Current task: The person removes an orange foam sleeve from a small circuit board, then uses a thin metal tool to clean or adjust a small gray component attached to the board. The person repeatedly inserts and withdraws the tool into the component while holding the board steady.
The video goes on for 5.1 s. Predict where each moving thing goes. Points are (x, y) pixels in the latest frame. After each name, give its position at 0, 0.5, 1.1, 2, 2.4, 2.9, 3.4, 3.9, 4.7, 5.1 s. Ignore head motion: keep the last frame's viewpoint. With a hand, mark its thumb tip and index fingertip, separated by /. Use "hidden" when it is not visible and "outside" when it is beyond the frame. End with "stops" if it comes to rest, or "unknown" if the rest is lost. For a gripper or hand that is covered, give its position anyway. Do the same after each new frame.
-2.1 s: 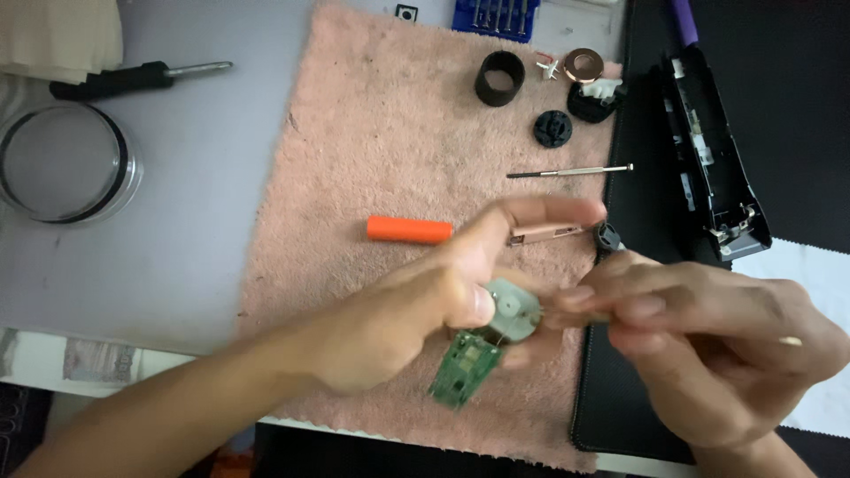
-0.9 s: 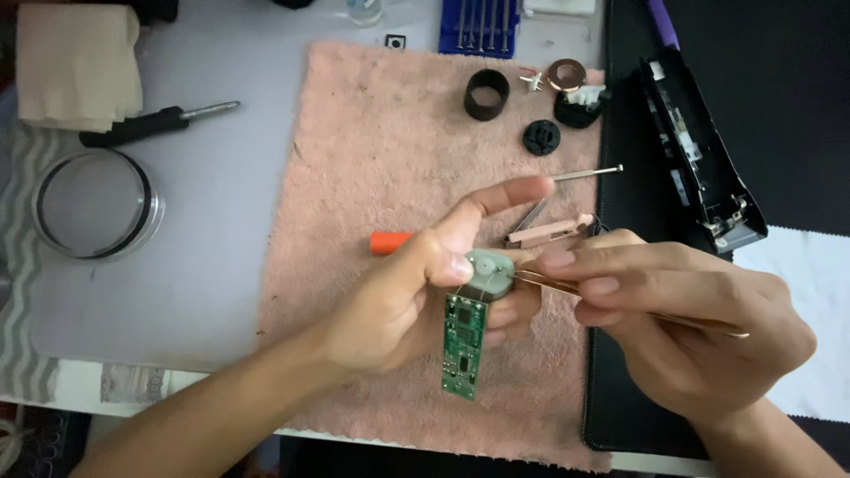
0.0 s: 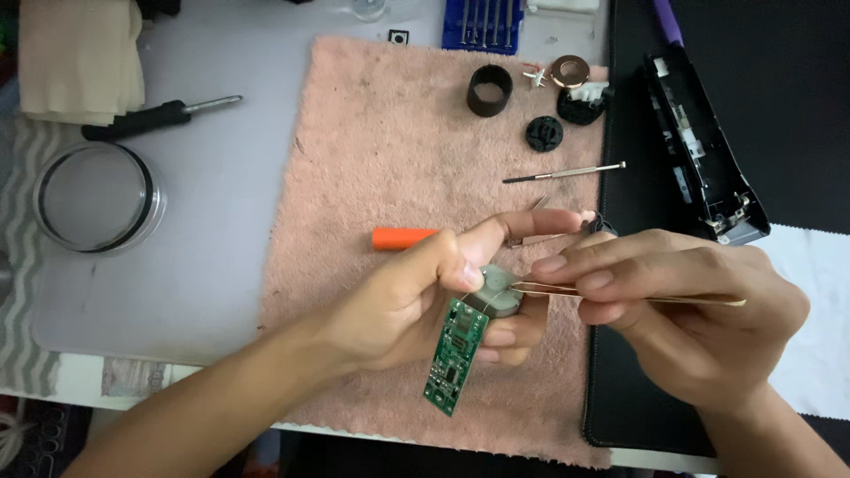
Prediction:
small gray motor with attached green circuit board: (493, 295) (495, 299) (491, 280) (484, 244) (493, 278) (492, 283) (491, 279) (491, 284) (485, 244) (497, 232)
gold metal tweezers: (628, 295) (635, 302) (606, 254) (633, 239) (634, 279) (631, 297) (621, 314) (623, 318) (631, 243) (666, 276)
left hand: (482, 276)/(575, 233) (485, 278)/(576, 239) (510, 357)/(578, 268) (482, 252)/(487, 131) (485, 278)/(559, 185) (478, 266)/(562, 210) (476, 253)/(556, 207) (475, 269)/(564, 219) (479, 255)/(506, 142) (488, 250)/(533, 170)
right hand: (586, 302)/(590, 287) (591, 297)/(591, 301) (589, 271)/(578, 239) (616, 247)/(606, 216) (588, 276)/(598, 269) (583, 274)/(594, 286) (574, 264)/(572, 296) (586, 285)/(589, 307) (599, 244)/(589, 215) (621, 266)/(637, 245)

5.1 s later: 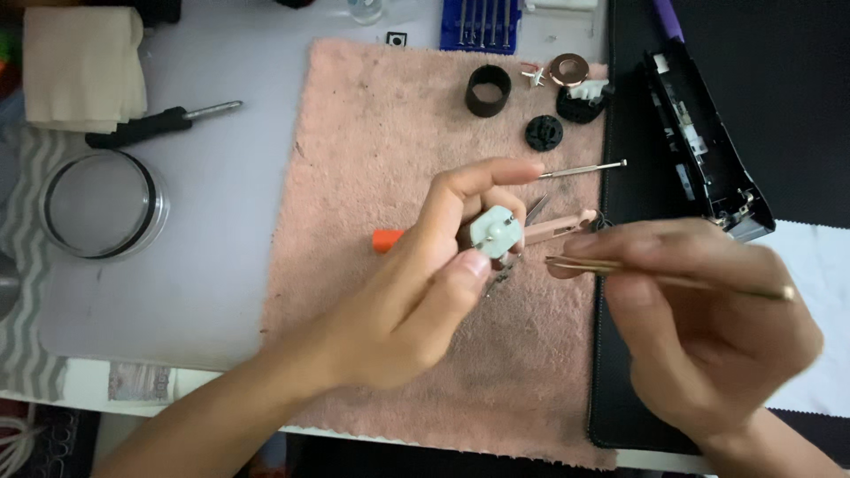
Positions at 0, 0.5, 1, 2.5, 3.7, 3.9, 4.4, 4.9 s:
small gray motor with attached green circuit board: (495, 236) (523, 225) (525, 226) (509, 269) (511, 268) (509, 262) (504, 241) (507, 247)
gold metal tweezers: (667, 279) (666, 295) (667, 329) (660, 338) (611, 309) (626, 309) (602, 336) (592, 334)
left hand: (485, 255)/(531, 173) (532, 268)/(519, 171) (540, 266)/(536, 183) (495, 303)/(570, 197) (513, 291)/(574, 214) (502, 283)/(573, 207) (518, 292)/(537, 156) (525, 297)/(539, 164)
right hand: (622, 268)/(637, 248) (613, 274)/(633, 256) (606, 307)/(630, 303) (616, 324)/(619, 316) (570, 295)/(581, 285) (583, 302)/(601, 282) (546, 321)/(565, 294) (540, 322)/(556, 295)

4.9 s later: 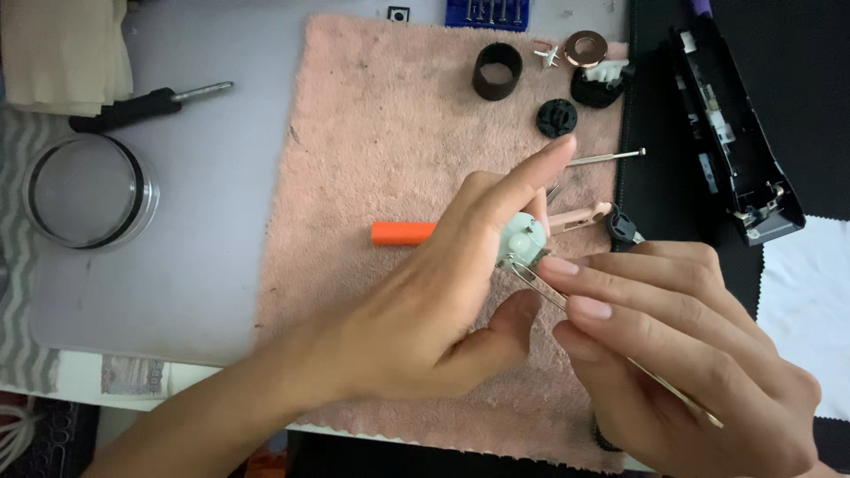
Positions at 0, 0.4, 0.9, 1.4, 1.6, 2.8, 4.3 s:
small gray motor with attached green circuit board: (521, 243) (523, 244) (525, 256) (521, 266) (522, 263) (530, 273) (521, 338)
gold metal tweezers: (614, 343) (617, 332) (637, 309) (635, 296) (639, 288) (635, 268) (652, 349)
left hand: (538, 297)/(559, 151) (542, 282)/(562, 157) (543, 293)/(583, 185) (548, 304)/(589, 220) (558, 300)/(593, 225) (577, 305)/(604, 236) (510, 334)/(591, 260)
right hand: (555, 326)/(575, 298) (559, 302)/(572, 271) (586, 294)/(609, 273) (579, 292)/(600, 278) (572, 284)/(589, 264) (584, 272)/(592, 254) (630, 328)/(576, 352)

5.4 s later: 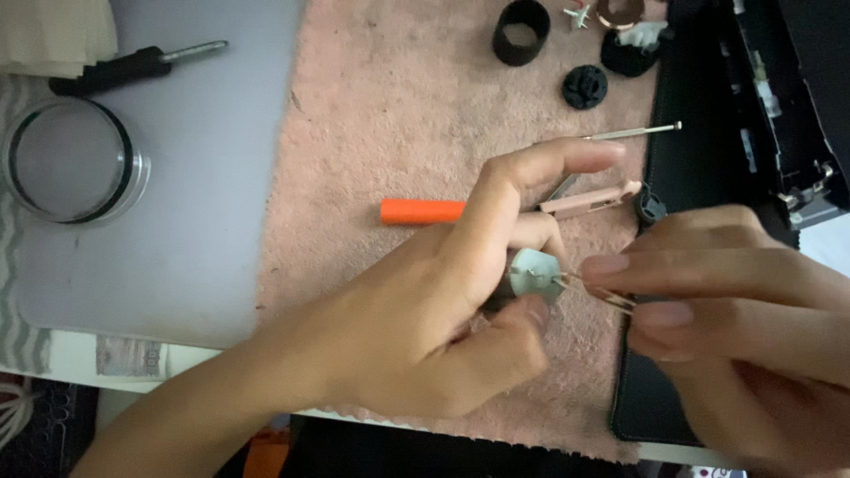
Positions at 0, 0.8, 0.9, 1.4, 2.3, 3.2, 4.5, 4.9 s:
small gray motor with attached green circuit board: (530, 279) (514, 270) (511, 265) (506, 258) (506, 269) (506, 287) (520, 258) (519, 246)
gold metal tweezers: (704, 337) (668, 356) (681, 347) (647, 345) (685, 329) (585, 334) (742, 288) (663, 293)
left hand: (516, 328)/(611, 166) (513, 320)/(585, 145) (511, 309)/(580, 129) (504, 303)/(560, 124) (514, 305)/(565, 132) (516, 334)/(565, 154) (513, 300)/(564, 111) (526, 296)/(549, 109)
right hand: (648, 319)/(653, 333) (677, 430)/(623, 344) (654, 343)/(658, 346) (589, 308)/(598, 313) (655, 335)/(647, 328) (539, 281)/(537, 276) outside/(664, 249) (610, 304)/(584, 272)

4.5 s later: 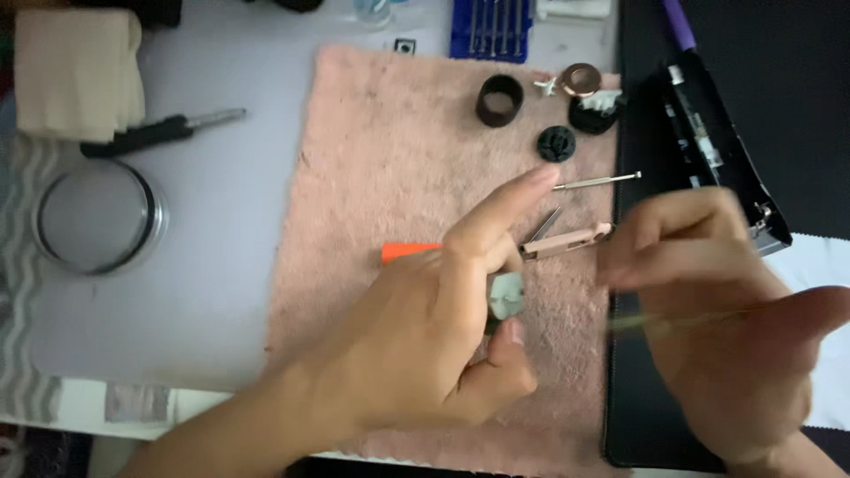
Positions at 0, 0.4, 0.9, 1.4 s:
gold metal tweezers: (677, 319) (623, 324) (613, 324) (615, 311)
right hand: (837, 297)/(620, 288) (581, 335)/(559, 308) (575, 330)/(563, 292) (591, 321)/(558, 280)

